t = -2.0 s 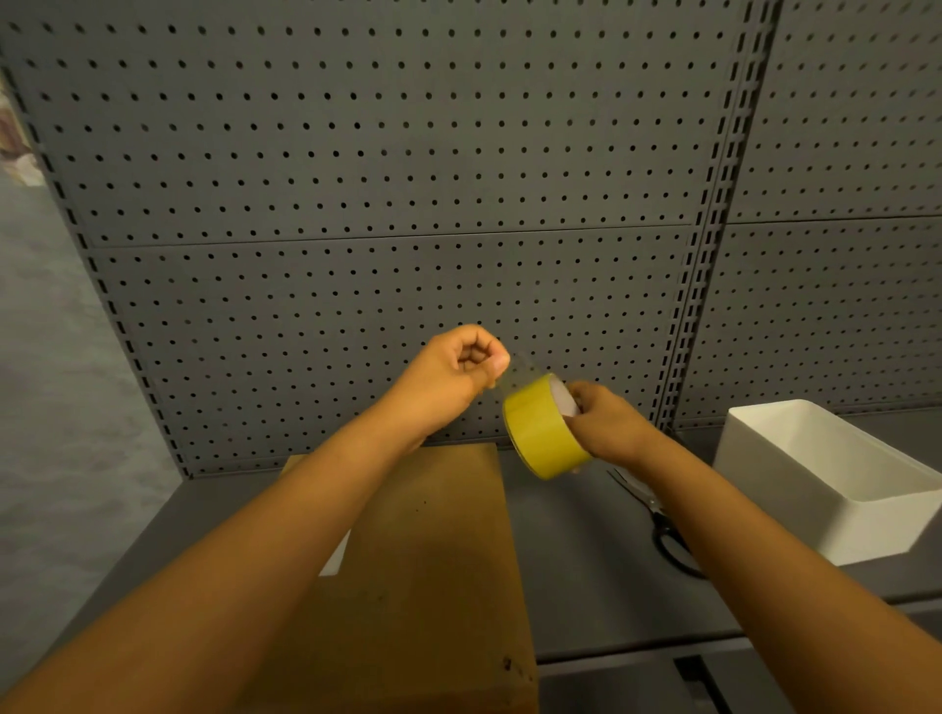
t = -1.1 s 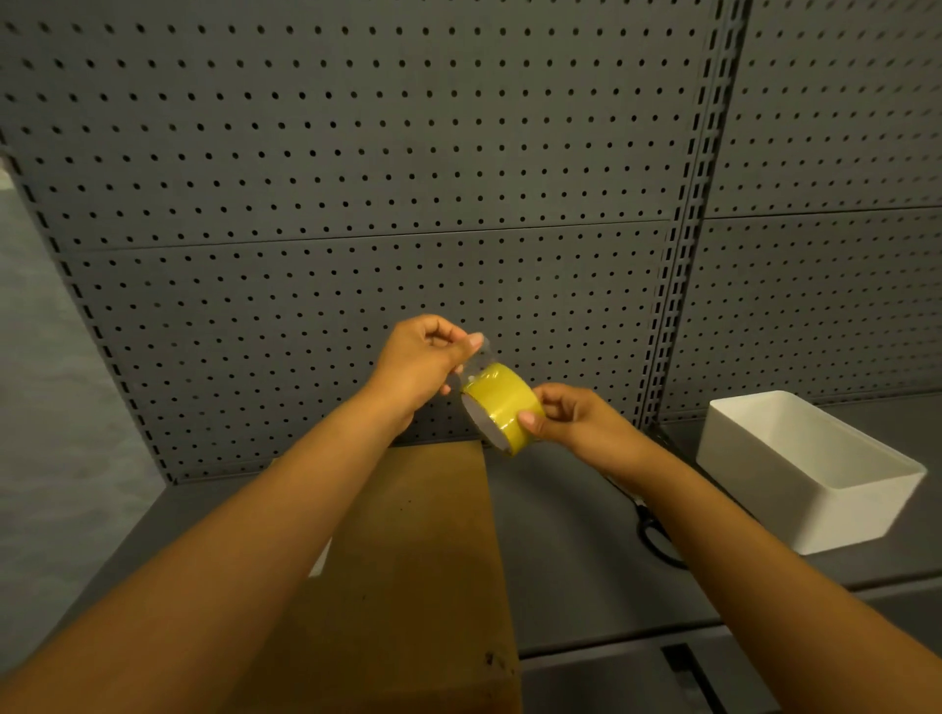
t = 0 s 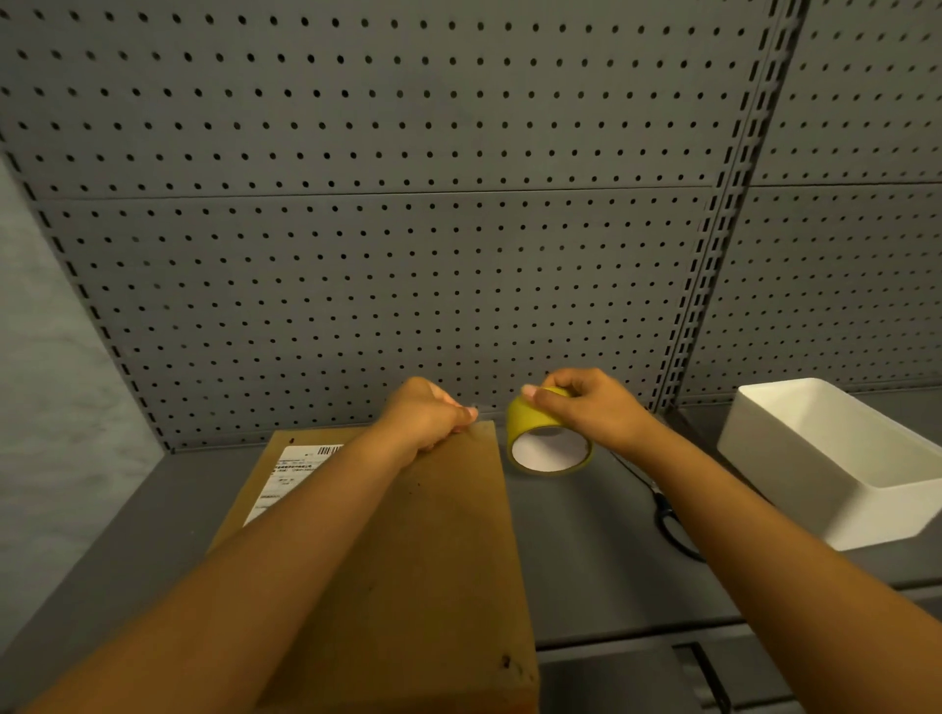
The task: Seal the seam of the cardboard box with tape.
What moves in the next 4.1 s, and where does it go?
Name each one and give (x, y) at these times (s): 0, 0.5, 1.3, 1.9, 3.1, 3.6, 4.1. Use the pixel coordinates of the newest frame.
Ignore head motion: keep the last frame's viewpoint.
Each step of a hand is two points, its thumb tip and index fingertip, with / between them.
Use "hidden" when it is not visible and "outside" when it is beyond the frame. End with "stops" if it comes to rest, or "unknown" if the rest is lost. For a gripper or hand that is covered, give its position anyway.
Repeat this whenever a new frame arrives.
yellow tape roll: (548, 434) (552, 443) (549, 445) (548, 444) (541, 460) (550, 447) (607, 448)
left hand: (477, 408)/(465, 423) (482, 421)/(467, 425) (482, 425)/(458, 418) (480, 417)/(475, 430) (489, 453)/(501, 411) (482, 454)/(497, 414) (480, 452)/(500, 415)
right hand: (525, 386)/(546, 412) (525, 397)/(555, 418) (522, 399)/(551, 419) (522, 399)/(551, 421) (522, 415)/(528, 426) (573, 450)/(550, 411) (619, 437)/(616, 419)

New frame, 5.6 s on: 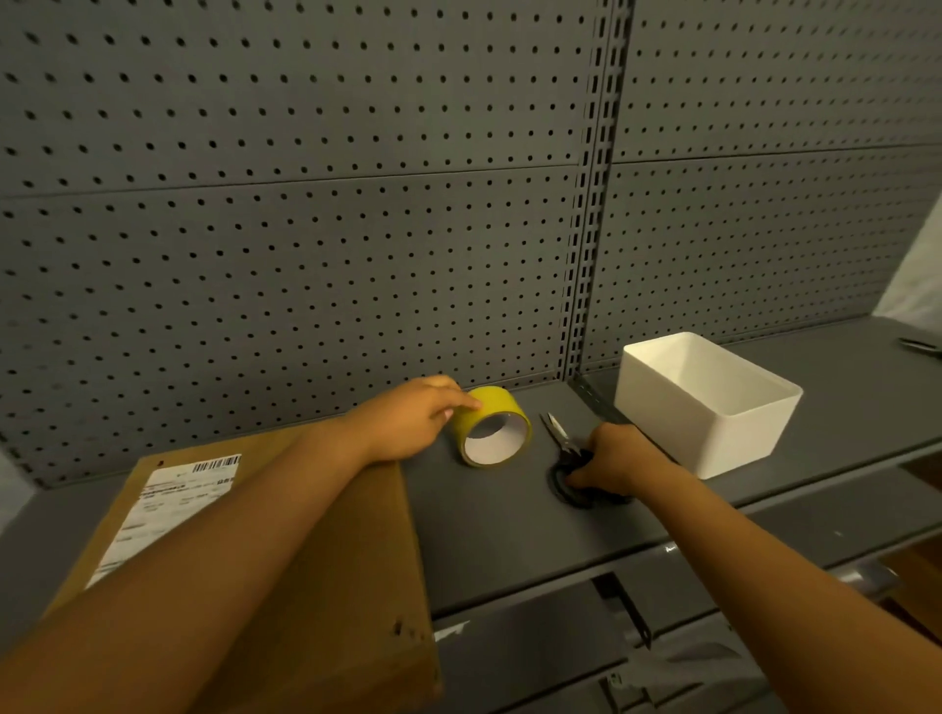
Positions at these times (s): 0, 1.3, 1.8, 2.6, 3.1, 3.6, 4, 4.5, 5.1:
yellow tape roll: (492, 427) (470, 423) (466, 421) (469, 420) (471, 420) stops
black-handled scissors: (575, 462) (429, 509) (411, 481) (391, 466) (407, 469) (427, 496) (560, 518) (554, 495) (571, 501)
left hand: (448, 407)/(478, 403) (449, 388)/(474, 396) (447, 387)/(476, 395) (449, 388)/(476, 396) (449, 389)/(480, 397) (449, 389)/(480, 397) (450, 390)/(481, 397) (448, 390)/(479, 395) (444, 385)/(471, 387)
right hand: (568, 478)/(587, 460) (458, 501)/(484, 514) (442, 483)/(457, 499) (416, 462)/(428, 490) (414, 461)/(440, 489) (426, 485)/(454, 525) (555, 529)/(581, 514) (555, 466)/(580, 435) (467, 403)/(487, 379)

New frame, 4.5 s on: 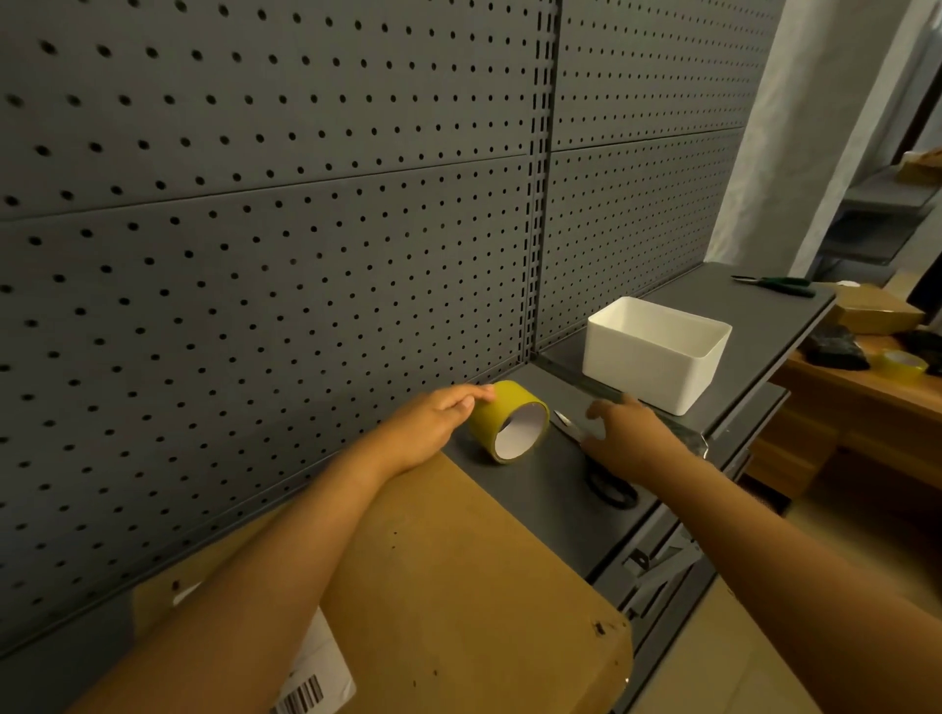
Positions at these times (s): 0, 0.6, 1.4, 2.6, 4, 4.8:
yellow tape roll: (509, 421) (502, 424) (491, 413) (499, 411) stops
black-handled scissors: (601, 465) (623, 462) stops
left hand: (471, 396)/(498, 394) (470, 392)/(490, 387) (387, 423)/(391, 441) (421, 463)/(421, 434) (420, 460)/(389, 430) (414, 472)/(387, 427)
right hand: (582, 439)/(587, 407) (486, 404)/(489, 377) (497, 411)/(487, 384) (449, 463)/(417, 453) (423, 465)/(401, 418) (408, 464)/(384, 427)

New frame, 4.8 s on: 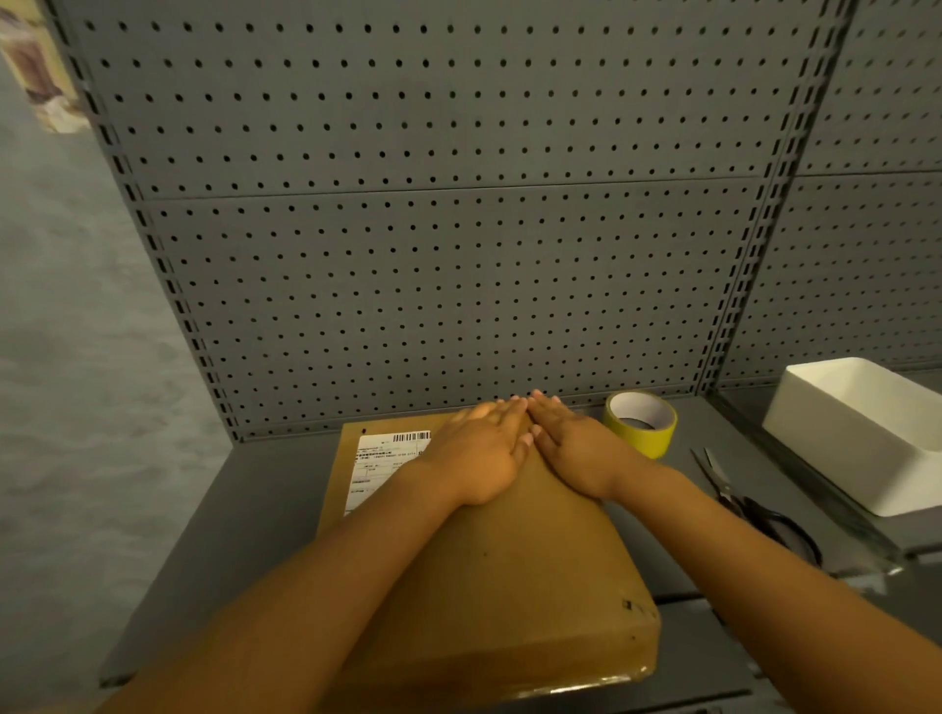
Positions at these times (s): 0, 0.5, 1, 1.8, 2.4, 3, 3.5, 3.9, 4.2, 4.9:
left hand: (531, 430)/(526, 391) (536, 432)/(549, 393) (544, 427)/(554, 395) (545, 427)/(550, 397) (542, 427)/(552, 397) (533, 427)/(538, 394) (523, 435)/(525, 404) (525, 440)/(554, 400) (531, 431)/(556, 400) (528, 427)/(544, 394)
right hand: (530, 424)/(525, 392) (538, 421)/(549, 392) (545, 420)/(541, 400) (548, 421)/(537, 399) (541, 432)/(543, 405) (536, 435)/(534, 401) (531, 439)/(529, 403) (533, 441)/(555, 399) (546, 422)/(551, 394) (549, 430)/(551, 400)

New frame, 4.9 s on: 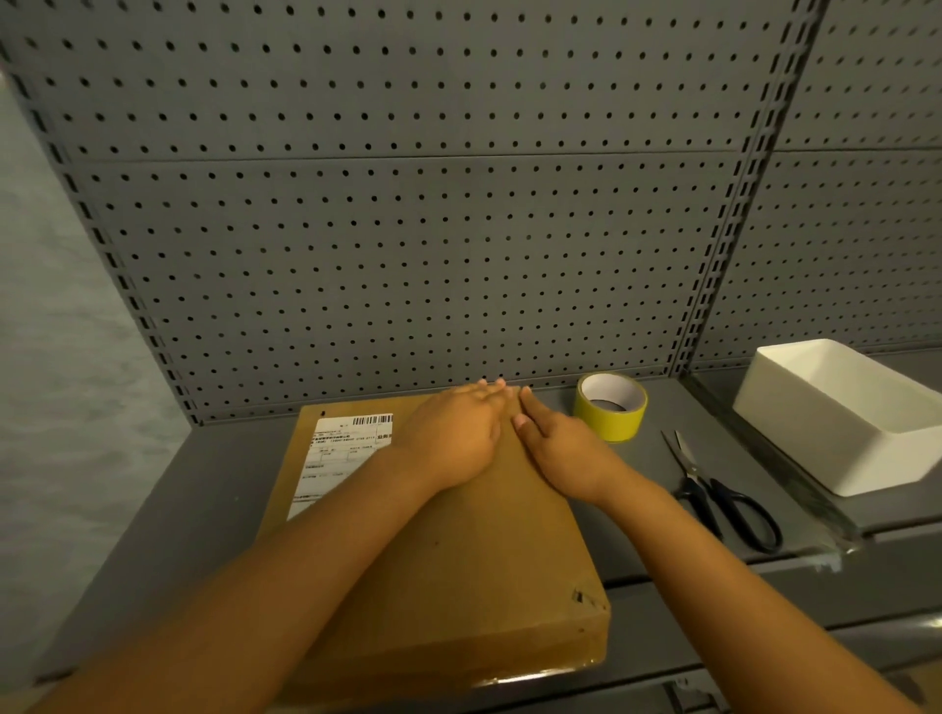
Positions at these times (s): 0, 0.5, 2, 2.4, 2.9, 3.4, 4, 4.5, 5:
brown cardboard box: (425, 534) (417, 542) (413, 525) (372, 505) (371, 519) stops
left hand: (494, 409)/(512, 376) (455, 408)/(436, 384) (405, 402)/(375, 370) (493, 406)/(484, 378) (466, 403)/(440, 385) (445, 404)/(464, 377) stops
right hand: (516, 413)/(520, 382) (491, 453)/(509, 411) (510, 421)/(549, 414) (506, 396)/(527, 388) (480, 400)/(483, 396) (464, 392)/(467, 395) (457, 411)/(462, 398) (461, 410)/(468, 396) (461, 409)/(470, 394)

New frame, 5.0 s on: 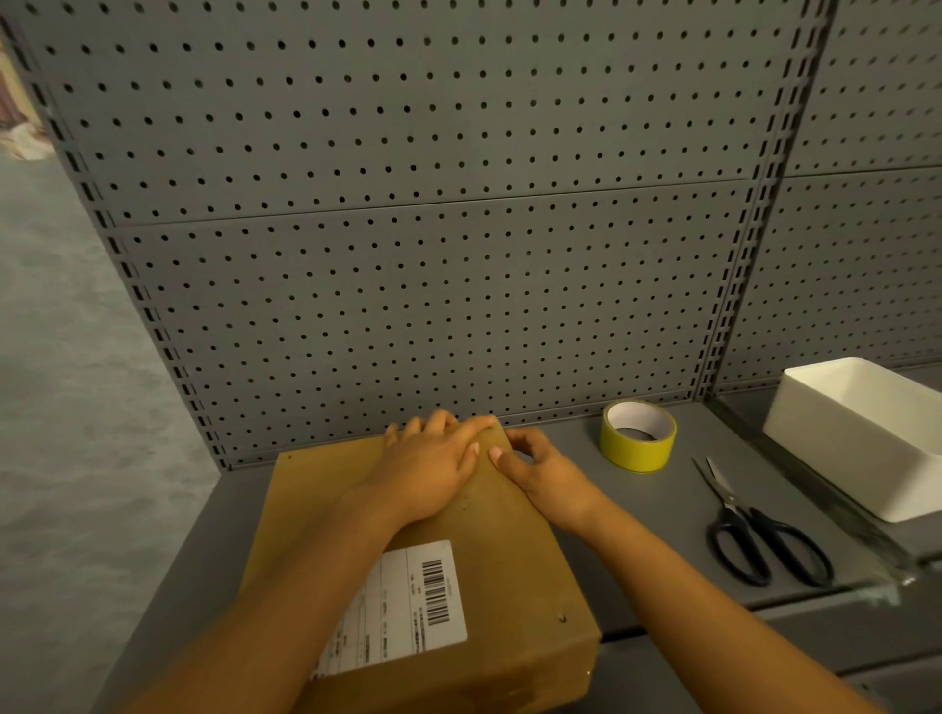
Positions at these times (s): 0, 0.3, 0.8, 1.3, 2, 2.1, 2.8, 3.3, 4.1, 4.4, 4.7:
yellow tape roll: (637, 434) (637, 434) (637, 434) (637, 434) (561, 399) (554, 398) (553, 408) (550, 418) (533, 418) stops
left hand: (474, 439)/(490, 412) (475, 439)/(495, 414) (473, 438)/(492, 411) (483, 438)/(493, 412) (550, 362)/(503, 367) (533, 378)/(487, 368) (549, 424)/(523, 340) (516, 409)/(507, 389) (511, 412)/(492, 389) (510, 410)/(489, 396) (518, 412)/(494, 382)
right hand: (491, 446)/(497, 429) (488, 444)/(495, 423) (489, 444)/(497, 423) (633, 443)/(635, 431) (564, 429)/(548, 413) (550, 435)/(534, 420) (544, 387)/(563, 401) (540, 398)/(560, 409) (518, 403)/(534, 408) (524, 394)/(527, 408) (531, 390)/(517, 400)

